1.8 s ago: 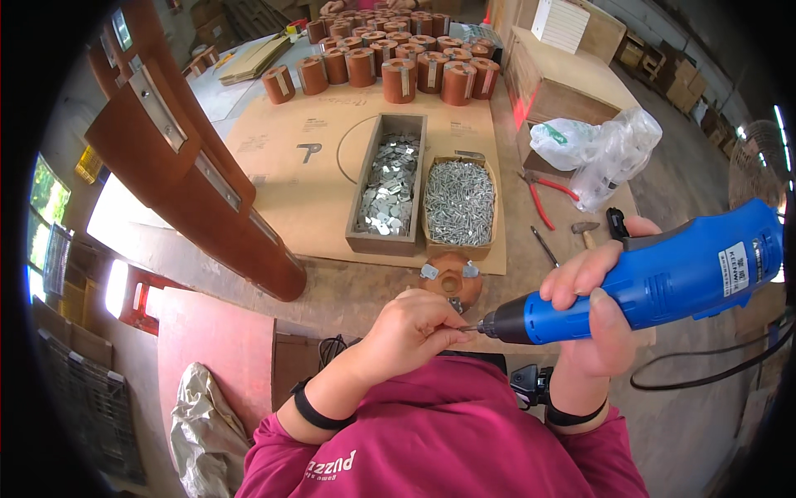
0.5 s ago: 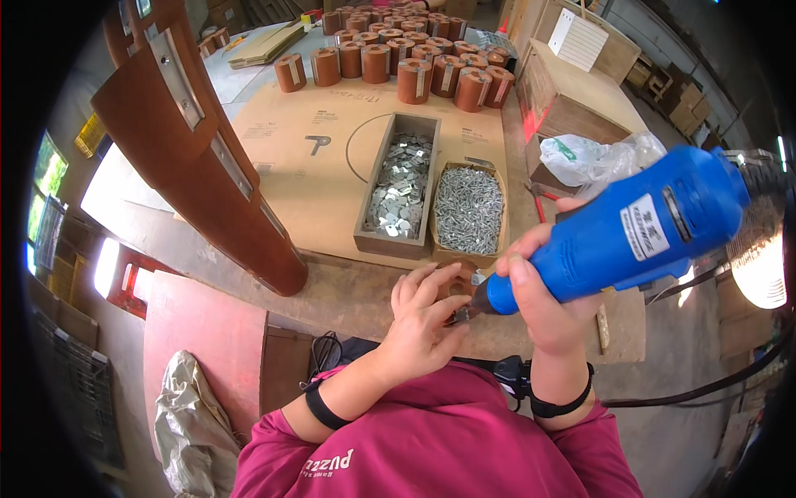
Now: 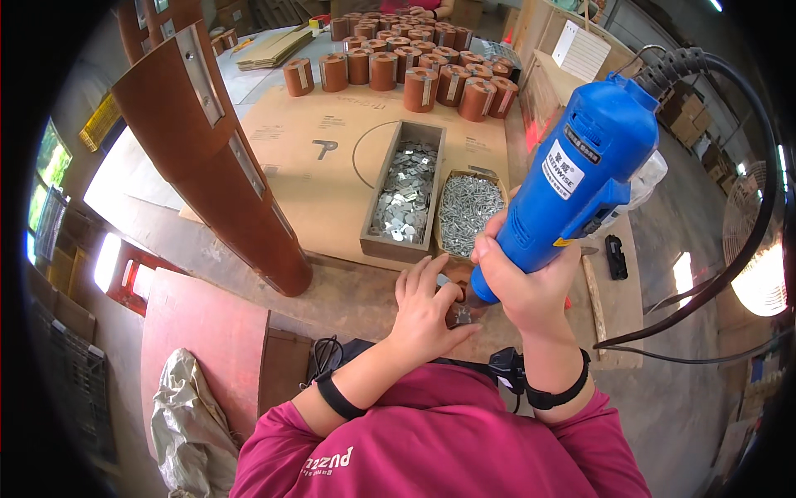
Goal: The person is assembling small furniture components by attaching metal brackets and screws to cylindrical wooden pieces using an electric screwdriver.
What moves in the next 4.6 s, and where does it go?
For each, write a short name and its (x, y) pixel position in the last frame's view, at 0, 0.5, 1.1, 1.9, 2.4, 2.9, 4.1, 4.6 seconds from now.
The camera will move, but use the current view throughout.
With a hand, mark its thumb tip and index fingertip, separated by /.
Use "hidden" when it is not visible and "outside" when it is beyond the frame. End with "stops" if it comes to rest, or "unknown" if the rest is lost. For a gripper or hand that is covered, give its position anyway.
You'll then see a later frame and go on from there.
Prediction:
blue electric screwdriver: (566, 187) (562, 182) (591, 207) (520, 252) (524, 246) stops
brown wooden cylinder with metal brackets: (458, 291) (458, 292) (460, 292) (455, 295) (463, 294) (452, 301) (445, 303) (443, 299)
red-handled manual screwdriver: (567, 300) (567, 300) hidden hidden (554, 300) (576, 303) (565, 312) (503, 302)
left hand: (472, 327)/(459, 296) (471, 327)/(457, 299) (468, 328)/(460, 290) (453, 327)/(434, 272) (465, 328)/(460, 299) (460, 335)/(446, 308) (435, 338)/(439, 311) (444, 334)/(440, 302)
right hand: (483, 240)/(512, 194) (483, 239)/(506, 199) (513, 240)/(536, 199) (513, 268)/(526, 251) (551, 317)/(560, 294) (620, 296)/(603, 292) (606, 284)/(579, 285) (523, 277)/(513, 274)

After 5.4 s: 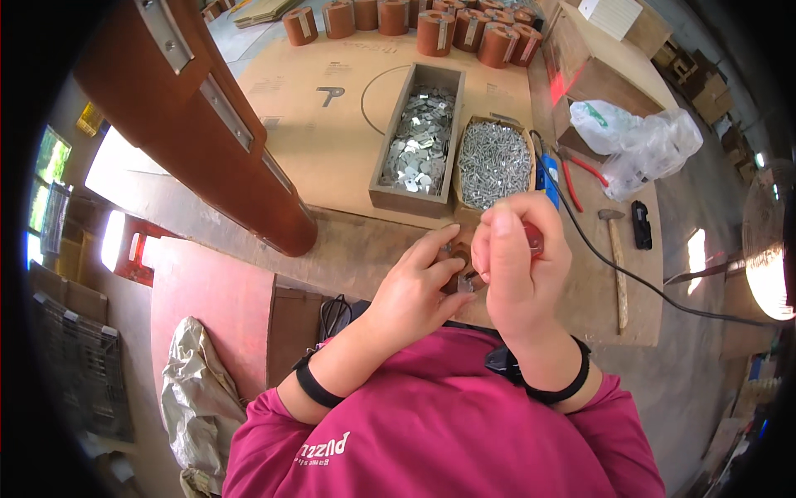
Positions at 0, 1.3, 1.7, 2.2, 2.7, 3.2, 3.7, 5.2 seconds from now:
brown wooden cylinder with metal brackets: (458, 264) (474, 178) (396, 12) (391, 32) (391, 34) (395, 24) (401, 20) (401, 20)
red-handled manual screwdriver: (529, 243) (578, 261) (567, 274) (576, 264) (569, 247) stops
brown wooden cylinder with metal brackets: (143, 50) (143, 50) (143, 50) (143, 50) (143, 50) (143, 50) (143, 50) (126, 59)
left hand: (461, 296)/(461, 263) (490, 223)/(450, 180) (410, 19)/(377, 24) (398, 40)/(374, 45) (410, 53)/(380, 52) (427, 53)/(396, 52) (445, 15)/(436, 9) unknown
right hand: (505, 210)/(495, 222) (557, 288)/(558, 283) (548, 284)/(561, 270) (554, 288)/(565, 278) (554, 295)/(562, 286) (559, 294)/(565, 286) (561, 279)/(566, 270) (555, 281)/(562, 267)

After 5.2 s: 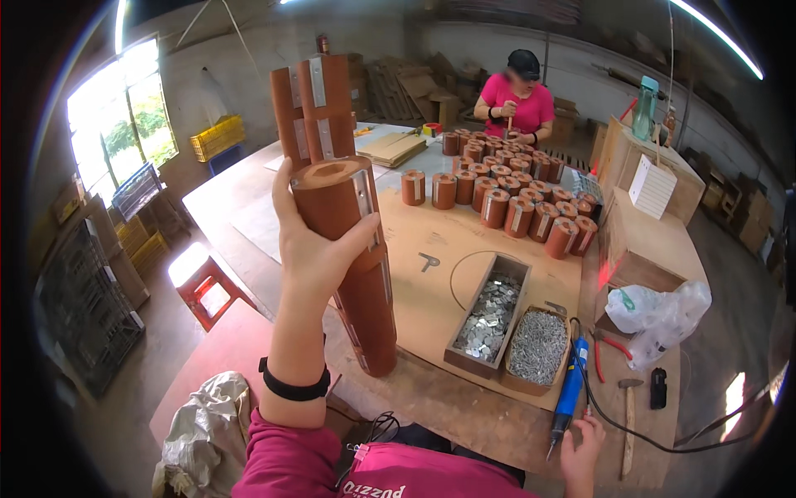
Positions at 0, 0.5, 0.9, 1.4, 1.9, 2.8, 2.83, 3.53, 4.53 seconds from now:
brown wooden cylinder with metal brackets: (338, 209) (461, 369) (511, 408) (537, 426) (506, 421) (496, 426) (496, 427) (504, 417) (506, 416)
left hand: (371, 220)/(290, 164) (470, 396)/(437, 293) (502, 451)/(508, 366) (509, 437)/(506, 417) (492, 441)/(492, 394) (492, 429)/(473, 417) (493, 430)/(474, 418) (500, 431)/(480, 390) (493, 406)/(485, 390)
right hand: (570, 437)/(578, 426) (567, 434)/(573, 423) (519, 462)/(556, 403) (508, 465)/(568, 421) (502, 468)/(560, 405) (491, 459)/(524, 418) (491, 459)/(525, 419) (537, 431)/(549, 414) (562, 407)/(589, 382)

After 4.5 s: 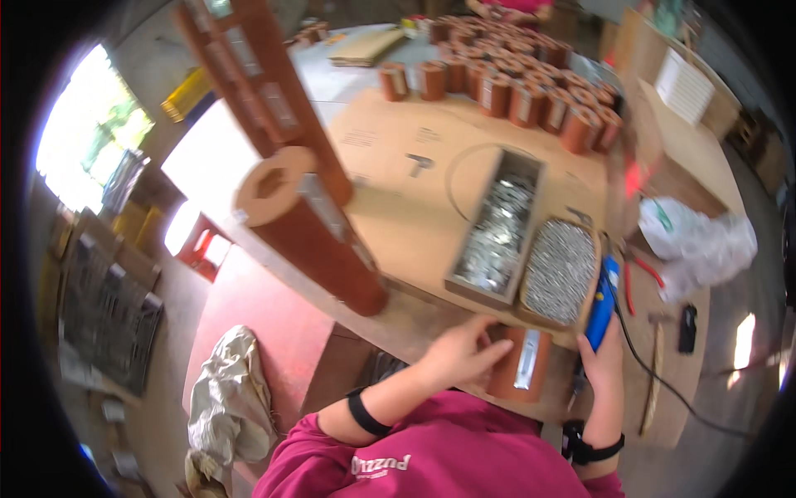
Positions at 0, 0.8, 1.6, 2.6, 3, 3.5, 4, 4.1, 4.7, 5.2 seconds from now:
blue electric screwdriver: (602, 309) (617, 363) (608, 367) (693, 435) (704, 413) (680, 404) (687, 433) (685, 422) (671, 319) (654, 305)
small silver screw: hidden hidden hidden hidden (568, 397) (559, 389) (551, 397) (542, 390) (541, 350) (529, 330)
left hand: (504, 346)/(494, 322) (527, 284)/(530, 274) (559, 293)/(556, 279) (553, 410)/(551, 396) (558, 409)/(555, 394) (550, 401)/(543, 385) (541, 406)/(535, 394) (534, 399)/(533, 384) (505, 351)/(534, 332) (511, 349)/(532, 330)
right hand: (583, 338)/(614, 309) (592, 386)/(601, 353) (595, 370)/(597, 353) (702, 448)/(733, 384) (685, 446)/(723, 379) (686, 444)/(732, 372) (673, 437)/(720, 365) (662, 427)/(715, 350) (596, 323)/(646, 283) unknown

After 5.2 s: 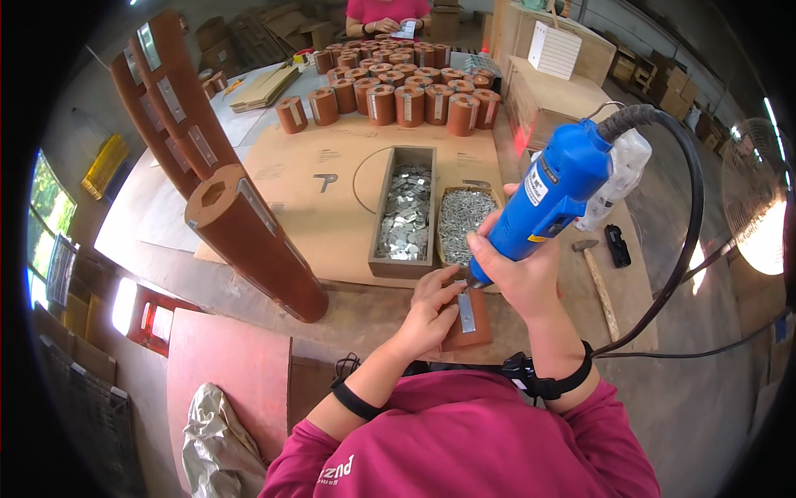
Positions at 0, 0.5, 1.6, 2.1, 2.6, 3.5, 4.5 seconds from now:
blue electric screwdriver: (551, 209) (530, 205) (490, 202) (517, 196) (518, 196) (511, 200) (547, 284)
left hand: (453, 309)/(465, 287) (453, 310)/(463, 288) (473, 317)/(445, 276) (473, 316)/(441, 280) unknown

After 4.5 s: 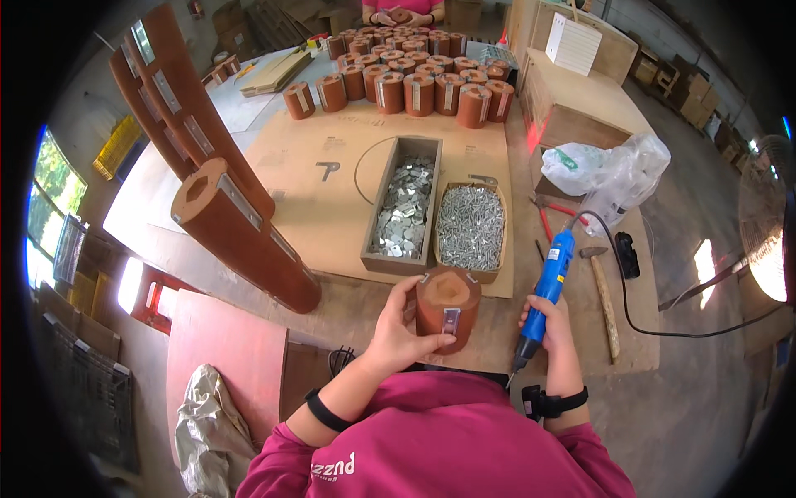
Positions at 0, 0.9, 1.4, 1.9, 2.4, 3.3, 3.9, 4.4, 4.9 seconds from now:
small flat metal plates: hidden hidden hidden hidden hidden (385, 219) (392, 219) (399, 220) (404, 220)
left hand: (451, 336)/(421, 278) (438, 327)/(420, 283) (439, 322)/(422, 287) (443, 327)/(421, 284) (442, 339)/(419, 289) (393, 214)/(392, 200) (408, 236)/(403, 224) (409, 238)/(401, 232) (403, 221)/(398, 221)

